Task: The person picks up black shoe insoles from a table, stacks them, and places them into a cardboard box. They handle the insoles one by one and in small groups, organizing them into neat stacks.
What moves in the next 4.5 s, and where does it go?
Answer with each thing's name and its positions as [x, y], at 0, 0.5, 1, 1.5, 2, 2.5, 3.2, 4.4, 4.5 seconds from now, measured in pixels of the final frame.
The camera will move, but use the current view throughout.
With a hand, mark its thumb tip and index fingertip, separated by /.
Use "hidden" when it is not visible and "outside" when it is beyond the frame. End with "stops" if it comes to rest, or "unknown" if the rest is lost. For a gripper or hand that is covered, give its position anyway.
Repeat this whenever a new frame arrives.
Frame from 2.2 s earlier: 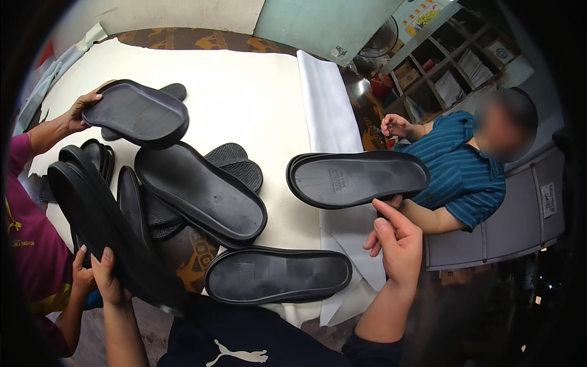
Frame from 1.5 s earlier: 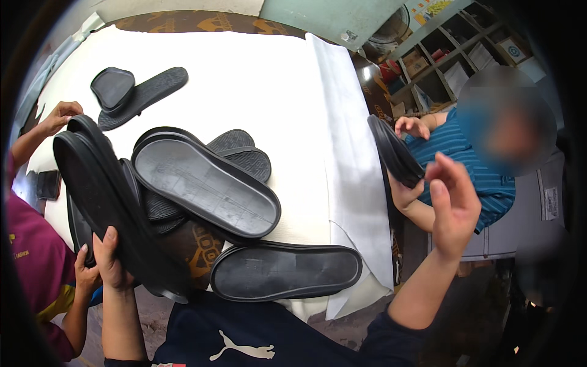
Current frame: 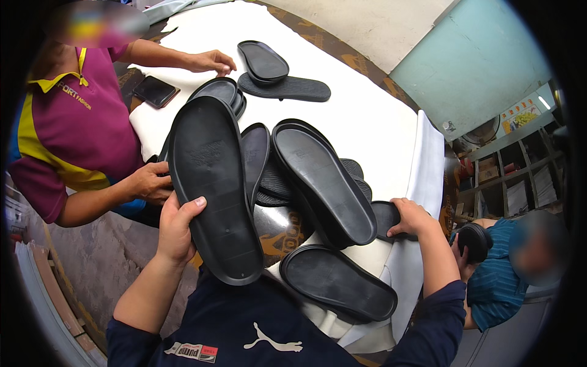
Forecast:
stack of black insoles: [215, 188] [226, 176] [341, 193] [270, 168] [273, 190] [261, 236] [186, 275] [169, 239] [174, 235]
black insole: [389, 221] [420, 188] [342, 188] hidden hidden hidden hidden hidden hidden
black insole: hidden hidden hidden [380, 251] [406, 238] [254, 242] hidden hidden hidden
left hand: [199, 199]/[207, 180] [212, 184]/[219, 165] [331, 183]/[330, 170] [226, 149]/[272, 156] [246, 184]/[272, 179] [220, 246]/[248, 213] [171, 275]/[191, 262] [146, 233]/[172, 225] [151, 229]/[175, 217]
right hand: [392, 235]/[397, 201] [429, 166]/[430, 167] [376, 162]/[385, 139] [398, 246]/[404, 230] [425, 237]/[428, 235] [316, 270]/[321, 238] [320, 150]/[325, 146] [336, 199]/[367, 181] [338, 199]/[359, 187]

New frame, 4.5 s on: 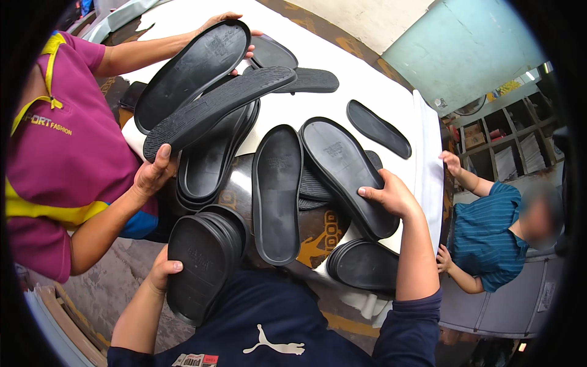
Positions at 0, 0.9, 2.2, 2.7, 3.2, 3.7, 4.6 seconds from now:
stack of black insoles: [204, 263] [240, 280] [293, 244] [230, 349] outside outside hidden
small stack of black insoles: [349, 177] [425, 232] [383, 183] outside outside outside hidden
left hand: [179, 266]/[196, 242] [231, 289]/[234, 258] [256, 251]/[292, 242] outside/[226, 352] outside outside unknown
right hand: [360, 192]/[375, 175] [437, 244]/[436, 231] [362, 275]/[367, 241] [289, 344]/[265, 320] outside outside unknown

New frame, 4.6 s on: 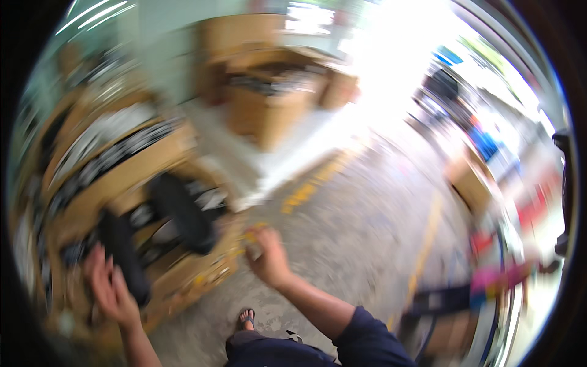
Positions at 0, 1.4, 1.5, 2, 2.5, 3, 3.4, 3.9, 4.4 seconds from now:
stack of black insoles: hidden outside outside [484, 347] [484, 349] [482, 359] [464, 336] [389, 343] [284, 353]
bunch of black ribbed insoles: outside outside outside [487, 366] outside outside [498, 347] [425, 329] [336, 318]
black insole: [489, 349] [489, 349] [489, 349] [489, 349] [494, 350] [499, 342] hidden hidden hidden
left hand: [113, 271]/[100, 254] outside outside [491, 349]/[489, 349] [494, 345]/[489, 347] [490, 357]/[486, 351] [471, 338]/[467, 333] [393, 356]/[382, 352] outside
right hand: [250, 251]/[249, 234] outside outside outside/[490, 362] unknown

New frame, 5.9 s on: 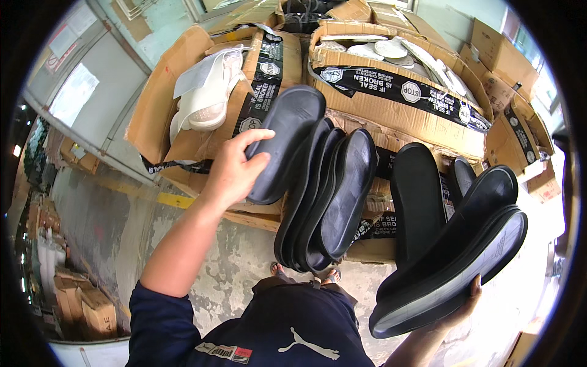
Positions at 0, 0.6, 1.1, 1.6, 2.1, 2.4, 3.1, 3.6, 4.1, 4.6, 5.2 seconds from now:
stack of black insoles: [418, 202] [418, 202] [418, 202] [418, 202] [423, 212] [419, 202] stops
bunch of black ribbed insoles: [451, 257] [439, 240] [471, 265] [510, 324] [503, 288] [494, 260] [439, 231] [364, 168] [402, 178] [468, 265] [469, 274]
black insole: [283, 144] [263, 93] [273, 81] [357, 113] hidden hidden hidden hidden hidden hidden hidden
black insole: hidden hidden hidden hidden hidden hidden hidden hidden [341, 120] [212, 119] [263, 141]
left hand: [265, 157]/[271, 137] [221, 142]/[230, 121] [220, 114]/[227, 85] [310, 101]/[329, 84] [402, 264]/[410, 234] [439, 253]/[439, 231] [316, 147]/[315, 154] [297, 179]/[309, 159] [302, 156]/[295, 134] [173, 122]/[188, 103] [240, 145]/[239, 116]
right hand: [482, 281]/[468, 257] [467, 272]/[452, 244] [494, 293]/[486, 247] [504, 338]/[511, 307] [509, 305]/[511, 276] [509, 285]/[505, 253] [474, 257]/[465, 211] [411, 165]/[413, 148] [431, 177]/[418, 163] [487, 257]/[472, 213] [481, 242]/[459, 223]

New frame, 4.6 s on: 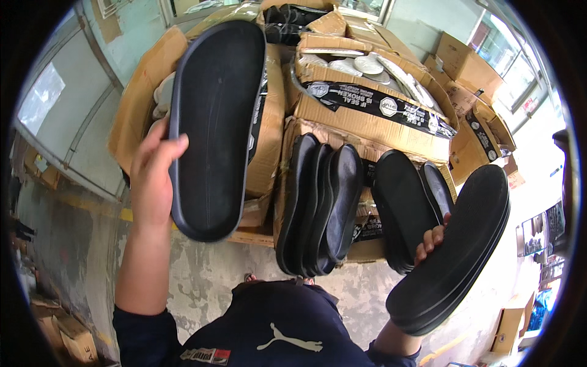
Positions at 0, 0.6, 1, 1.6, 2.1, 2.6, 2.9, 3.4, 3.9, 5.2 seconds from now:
bunch of black ribbed insoles: [451, 250] [453, 258] [446, 239] [354, 182] [397, 203] [396, 213] [386, 218] [410, 203] [407, 199] [395, 149]
black insole: [216, 130] [249, 154] [243, 148] stops
left hand: [177, 131]/[188, 111] [228, 158]/[226, 127] [231, 152]/[220, 131] [325, 195]/[303, 154] [207, 140]/[148, 112] [328, 243]/[325, 222] [366, 263]/[358, 195] [373, 309]/[389, 206] [304, 233]/[339, 160] [362, 234]/[356, 146]
right hand: [466, 242]/[450, 209] [458, 232]/[439, 218] [440, 207]/[431, 239] [397, 181]/[383, 165] [430, 208]/[414, 189] [436, 214]/[418, 198] [430, 216]/[407, 200] [421, 220]/[415, 193] [424, 222]/[414, 185] [405, 198]/[410, 165]

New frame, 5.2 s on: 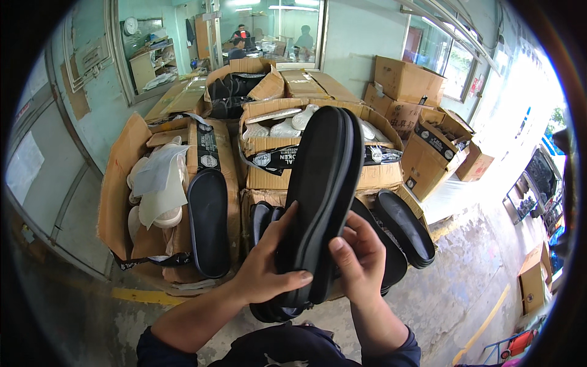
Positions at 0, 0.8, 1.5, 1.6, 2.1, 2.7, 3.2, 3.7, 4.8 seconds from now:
bunch of black ribbed insoles: [317, 204] [301, 205] [248, 130] [263, 131] [270, 148] [267, 154] stops
glossy black insole: hidden hidden [300, 253] [300, 253] [300, 253] [307, 244] [349, 239] [342, 243] [298, 258]
left hand: [306, 278]/[292, 207] [294, 275]/[291, 203] [268, 124]/[239, 95] [283, 143]/[249, 117] [279, 174]/[258, 149] [261, 252]/[253, 241] [264, 270]/[255, 259] [287, 271]/[257, 264] [276, 270]/[262, 265]
right hand: [337, 240]/[340, 210] [314, 285]/[316, 225] [334, 295]/[332, 293] [332, 299]/[329, 296] [328, 310]/[327, 301] [306, 304]/[309, 285] [387, 268]/[382, 259] [368, 286]/[363, 276] [290, 326]/[300, 299]

